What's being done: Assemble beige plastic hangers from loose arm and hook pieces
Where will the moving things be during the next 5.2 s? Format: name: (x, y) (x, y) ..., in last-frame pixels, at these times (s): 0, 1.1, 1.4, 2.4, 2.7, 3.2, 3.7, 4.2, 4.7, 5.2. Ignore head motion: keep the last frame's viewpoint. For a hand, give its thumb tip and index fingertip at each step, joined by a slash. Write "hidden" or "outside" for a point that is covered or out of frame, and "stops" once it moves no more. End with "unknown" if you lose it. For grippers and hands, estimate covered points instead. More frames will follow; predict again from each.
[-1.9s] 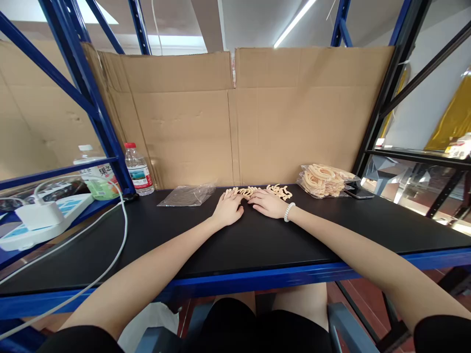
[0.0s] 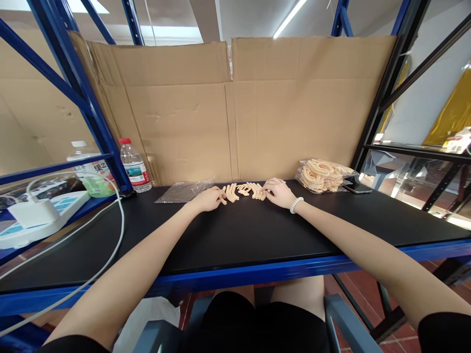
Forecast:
beige hanger arm piece: (223, 199) (221, 187) (216, 178) (219, 176) (221, 177) (210, 178) (220, 180) (230, 192) (231, 199) (233, 200)
beige hanger hook piece: hidden hidden hidden (239, 187) (240, 178) (233, 176) (258, 177) (266, 180) (257, 189) (257, 192)
left hand: (218, 200)/(225, 200) (231, 187)/(229, 188) (228, 185)/(225, 187) (234, 188)/(226, 182) (234, 188)/(229, 185) (223, 185)/(218, 184) (234, 184)/(228, 188) (251, 205)/(241, 201) (252, 209)/(247, 204) (254, 210)/(249, 206)
right hand: (265, 191)/(260, 193) (254, 190)/(250, 187) (240, 193)/(237, 188) (240, 189)/(237, 191) (244, 173)/(240, 176) (238, 184)/(234, 188) (265, 186)/(265, 177) (257, 193)/(261, 190) (252, 204)/(252, 201) (252, 206)/(252, 205)

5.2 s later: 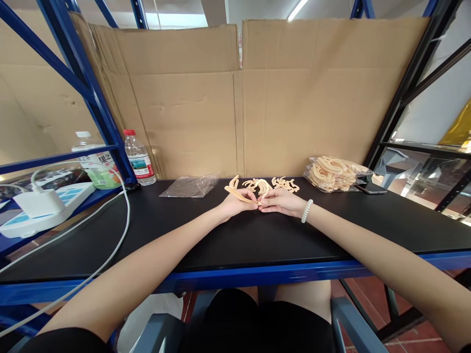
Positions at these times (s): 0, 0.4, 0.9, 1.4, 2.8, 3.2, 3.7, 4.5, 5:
beige hanger arm piece: (239, 196) (239, 196) (239, 194) (240, 191) (235, 184) (234, 183) (233, 183) (235, 187) (236, 187)
beige hanger hook piece: (264, 189) (264, 189) (262, 188) (261, 187) (251, 181) (250, 181) (251, 179) (253, 186) (253, 186)
beige hanger arm piece: hidden hidden hidden hidden (270, 190) (282, 175) (266, 182) (270, 178) (260, 179)
left hand: (261, 208)/(256, 203) (261, 211)/(256, 205) (261, 210)/(255, 205) (260, 210)/(253, 204) (259, 197)/(255, 194) (258, 196)/(254, 193) (259, 197)/(255, 194) (260, 200)/(256, 197) (260, 201)/(256, 198)
right hand: (259, 203)/(259, 202) (259, 205)/(260, 205) (254, 206)/(259, 204) (253, 206)/(259, 203) (270, 198)/(269, 199) (282, 164)/(283, 168) (269, 180)/(267, 182) (261, 197)/(260, 193) (261, 199)/(260, 193)

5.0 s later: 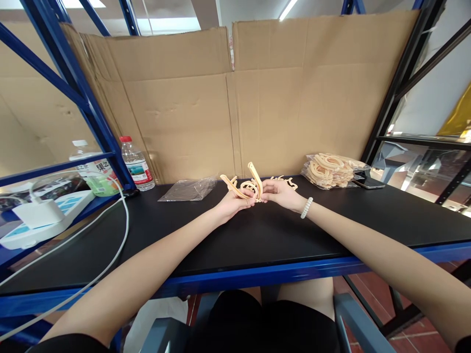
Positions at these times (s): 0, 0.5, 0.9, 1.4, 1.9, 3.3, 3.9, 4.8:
beige hanger arm piece: (233, 188) (235, 189) (234, 190) (234, 189) (233, 187) (232, 188) (233, 182) (235, 202)
beige hanger arm piece: (257, 179) (266, 181) (265, 183) (263, 180) (260, 178) (256, 183) (253, 174) (269, 204)
left hand: (258, 201)/(254, 198) (259, 204)/(255, 201) (259, 205)/(256, 201) (260, 204)/(256, 201) (257, 202)/(253, 198) (258, 202)/(252, 199) (255, 195)/(251, 194) (229, 199)/(232, 197)
right hand: (259, 199)/(258, 193) (259, 199)/(258, 192) (260, 200)/(258, 194) (260, 199)/(260, 195) (256, 199)/(262, 195) (256, 200)/(258, 195) (252, 194)/(258, 192) (277, 205)/(279, 204)

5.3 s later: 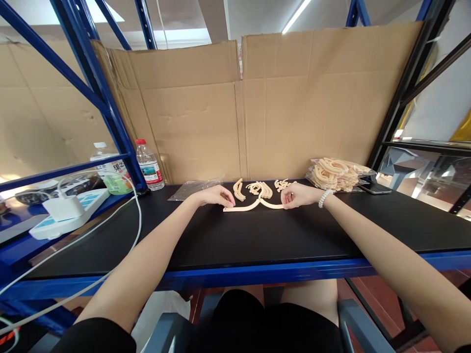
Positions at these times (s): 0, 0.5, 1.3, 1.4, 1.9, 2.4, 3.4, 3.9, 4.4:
beige hanger arm piece: (241, 209) (241, 211) (241, 206) (242, 207) (249, 205) (245, 203) (239, 207) stops
left hand: (234, 209)/(235, 206) (235, 216)/(236, 213) (234, 208)/(233, 207) (235, 206)/(232, 207) (257, 208)/(252, 205) (254, 204)/(252, 199) (243, 191)/(243, 189) (233, 184)/(230, 178) (233, 187)/(232, 182)
right hand: (285, 209)/(287, 207) (285, 212)/(287, 210) (282, 207)/(285, 206) (283, 207)/(285, 207) (272, 199)/(262, 203) (273, 196)/(264, 198) (272, 190)/(264, 192) (260, 181)/(264, 183) (247, 186)/(249, 179)

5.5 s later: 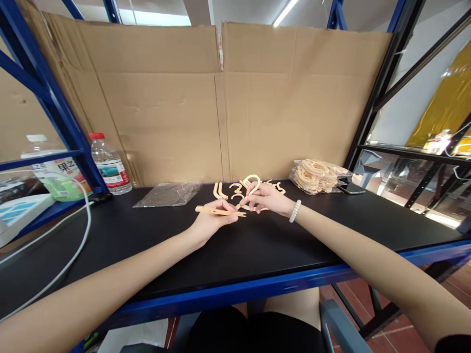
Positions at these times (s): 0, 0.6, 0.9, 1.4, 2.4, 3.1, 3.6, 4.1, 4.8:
beige hanger arm piece: (219, 212) (220, 219) (221, 219) (221, 218) (223, 215) (224, 214) (223, 212) (221, 205) (219, 202)
beige hanger hook piece: (251, 183) (249, 198) (247, 203) (246, 208) (245, 210) (246, 210) (246, 208) (246, 202) (244, 199)
right hand: (245, 200)/(250, 197) (246, 217)/(247, 215) (245, 217)/(247, 217) (242, 219)/(247, 219) (242, 220)/(246, 220) (245, 222)/(247, 221) (242, 223)/(246, 220) (240, 218)/(244, 216) (245, 198)/(251, 203)

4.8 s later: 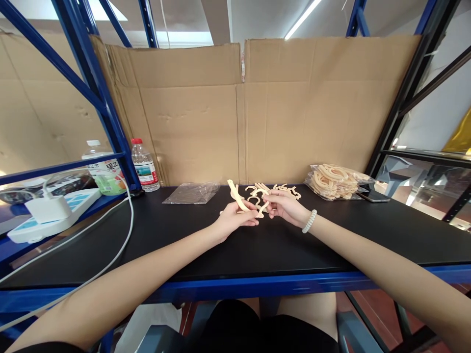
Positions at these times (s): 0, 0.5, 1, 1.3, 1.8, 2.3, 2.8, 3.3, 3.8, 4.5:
beige hanger arm piece: (238, 199) (234, 198) (231, 196) (230, 197) (228, 198) (227, 197) (227, 204) (232, 207) (234, 205) (232, 200)
beige hanger hook piece: (261, 198) (255, 197) (254, 192) (254, 192) (251, 192) (249, 189) (249, 198) (251, 207) (252, 206) (250, 197)
beige hanger arm piece: hidden hidden (257, 185) (262, 186) (266, 194) (260, 179) (269, 184) (268, 194) (266, 198) (258, 189)
right hand: (263, 197)/(268, 202) (268, 197)/(268, 196) (262, 196)/(260, 198) (262, 191)/(260, 191) (269, 183)/(270, 186) (270, 192)/(272, 192) (263, 204)/(261, 202) (263, 214)/(259, 210) (262, 218)/(261, 215) (259, 212)/(260, 212)

